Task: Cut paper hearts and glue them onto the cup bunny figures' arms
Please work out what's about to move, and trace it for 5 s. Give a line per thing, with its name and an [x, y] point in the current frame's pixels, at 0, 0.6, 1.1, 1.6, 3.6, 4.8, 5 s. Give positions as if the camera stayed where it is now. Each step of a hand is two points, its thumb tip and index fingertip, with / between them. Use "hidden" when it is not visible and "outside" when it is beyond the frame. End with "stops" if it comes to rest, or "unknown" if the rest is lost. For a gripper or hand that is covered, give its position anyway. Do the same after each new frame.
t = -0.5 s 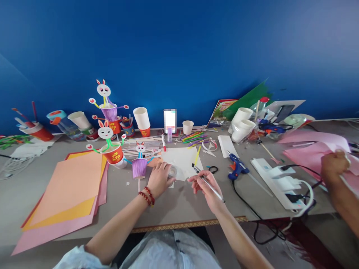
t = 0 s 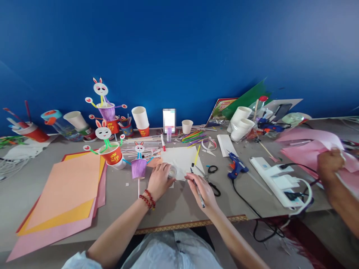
black and silver pen: [197, 189] [192, 167] [194, 173] [200, 168] [146, 215] [190, 197] [190, 198]
small clear plastic cup: [172, 172] [165, 179] [170, 190] [169, 187] hidden [166, 179] [165, 178]
ragged white paper scrap: hidden [183, 172] [182, 172] [183, 166] [100, 245] stops
left hand: [173, 178]/[173, 168] [167, 184]/[164, 170] [172, 196]/[172, 183] [171, 193]/[170, 180] unknown
right hand: [190, 181]/[186, 176] [190, 165]/[185, 161] [193, 177]/[187, 169] [192, 171]/[191, 165] [135, 221]/[133, 210] [186, 193]/[180, 187] [186, 194]/[180, 188]

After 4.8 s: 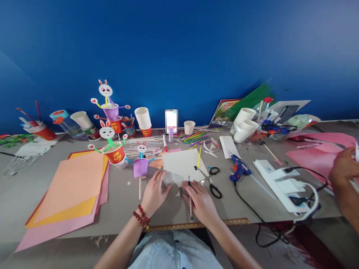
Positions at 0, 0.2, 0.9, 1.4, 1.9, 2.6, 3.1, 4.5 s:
black and silver pen: [190, 198] [191, 199] [191, 199] [191, 199] [193, 197] [192, 195] [193, 196] [177, 173]
right hand: [187, 194]/[181, 187] [187, 195]/[181, 189] [187, 195]/[182, 190] [188, 194]/[182, 189] [189, 193]/[182, 187] [189, 193]/[182, 186] [189, 193]/[182, 186] [170, 178]/[170, 180]

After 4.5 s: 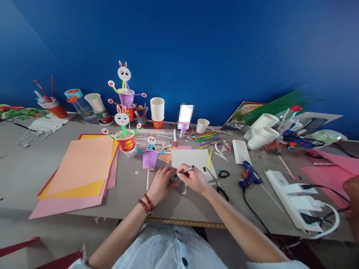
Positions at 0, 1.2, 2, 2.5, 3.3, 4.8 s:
black and silver pen: [187, 170] [179, 165] [202, 174] [198, 184] [198, 184] [194, 170]
small clear plastic cup: [174, 179] [174, 179] [174, 177] [176, 176] [182, 177] [180, 178]
right hand: [179, 174]/[178, 176] [176, 170]/[177, 174] [196, 173]/[191, 170] [201, 185]/[192, 177] [198, 183]/[192, 178] [187, 172]/[188, 175]

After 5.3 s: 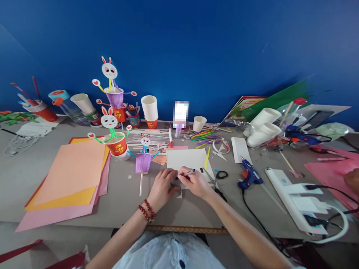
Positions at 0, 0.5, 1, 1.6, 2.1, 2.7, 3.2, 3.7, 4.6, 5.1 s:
black and silver pen: [187, 173] [180, 176] [185, 168] [202, 184] [194, 175] [215, 151] [219, 155] [224, 160] [204, 168] [189, 138]
small clear plastic cup: [176, 182] [174, 183] [174, 182] [179, 181] [187, 188] [220, 155] stops
left hand: [177, 185]/[179, 173] [177, 186]/[179, 173] [179, 186]/[179, 173] [177, 185]/[178, 167] [183, 188]/[181, 168] [180, 188]/[182, 174] [175, 183]/[179, 177] [175, 183]/[180, 184] [140, 180]/[144, 179] [145, 186]/[150, 184]
right hand: [180, 176]/[180, 180] [178, 177]/[178, 181] [179, 170]/[181, 178] [193, 183]/[191, 174] [186, 185]/[186, 175] [217, 159]/[218, 151] [190, 148]/[192, 144] [216, 154]/[208, 151] [201, 163]/[197, 158] [185, 137]/[187, 132]

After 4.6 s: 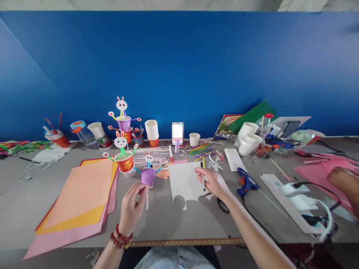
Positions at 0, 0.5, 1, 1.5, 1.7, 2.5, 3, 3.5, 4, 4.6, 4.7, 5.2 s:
black and silver pen: [203, 177] [187, 152] [189, 154] [188, 152] [191, 161] [201, 194] [201, 196] [203, 189] [191, 160] hidden hidden hidden
small pen cap: hidden hidden hidden hidden hidden [173, 188] [180, 199] [185, 193] hidden hidden hidden hidden
blue and purple straws: hidden hidden hidden hidden [198, 173] [191, 170] [192, 169] [192, 166] [186, 157] [185, 152] [186, 153] [190, 155]
left hand: [147, 191]/[150, 190] [151, 195]/[156, 194] [159, 197]/[163, 197] [163, 199]/[166, 200] [166, 195]/[171, 189] [171, 191]/[175, 185] [176, 203]/[182, 197] [182, 204]/[182, 193] [185, 226]/[189, 206] [183, 225]/[188, 207] stops
right hand: [199, 173]/[195, 169] [184, 152]/[184, 148] [186, 154]/[186, 150] [186, 153]/[186, 151] [188, 157]/[185, 155] [192, 187]/[183, 191] [191, 188]/[189, 198] [197, 180]/[192, 187] [195, 168]/[189, 162] [189, 155]/[189, 149] [188, 154]/[189, 148] [176, 161]/[177, 162]

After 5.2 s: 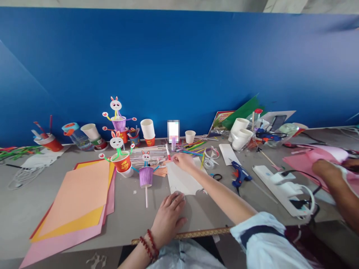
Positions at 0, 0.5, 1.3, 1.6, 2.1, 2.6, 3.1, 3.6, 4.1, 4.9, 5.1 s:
white marker with red end: [168, 152] [171, 152] [178, 183] [186, 188] [262, 173] [189, 197] [193, 184] [187, 182] [184, 183] stops
red marker cap: [169, 158] [172, 166] [171, 199] [176, 198] [165, 223] [165, 170] [164, 175] stops
left hand: [183, 219]/[188, 203] [173, 201]/[175, 189] [174, 197]/[173, 204] [176, 202]/[176, 205] [169, 206]/[167, 221] [163, 177]/[166, 175] [173, 209]/[178, 199] [177, 213]/[178, 195] stops
right hand: [174, 159]/[175, 159] [172, 163]/[172, 164] [174, 205]/[176, 196] [176, 197]/[181, 198] [228, 171]/[235, 178] [186, 192]/[178, 188] [185, 186]/[183, 185] [181, 185]/[184, 189] [179, 187]/[181, 190] stops

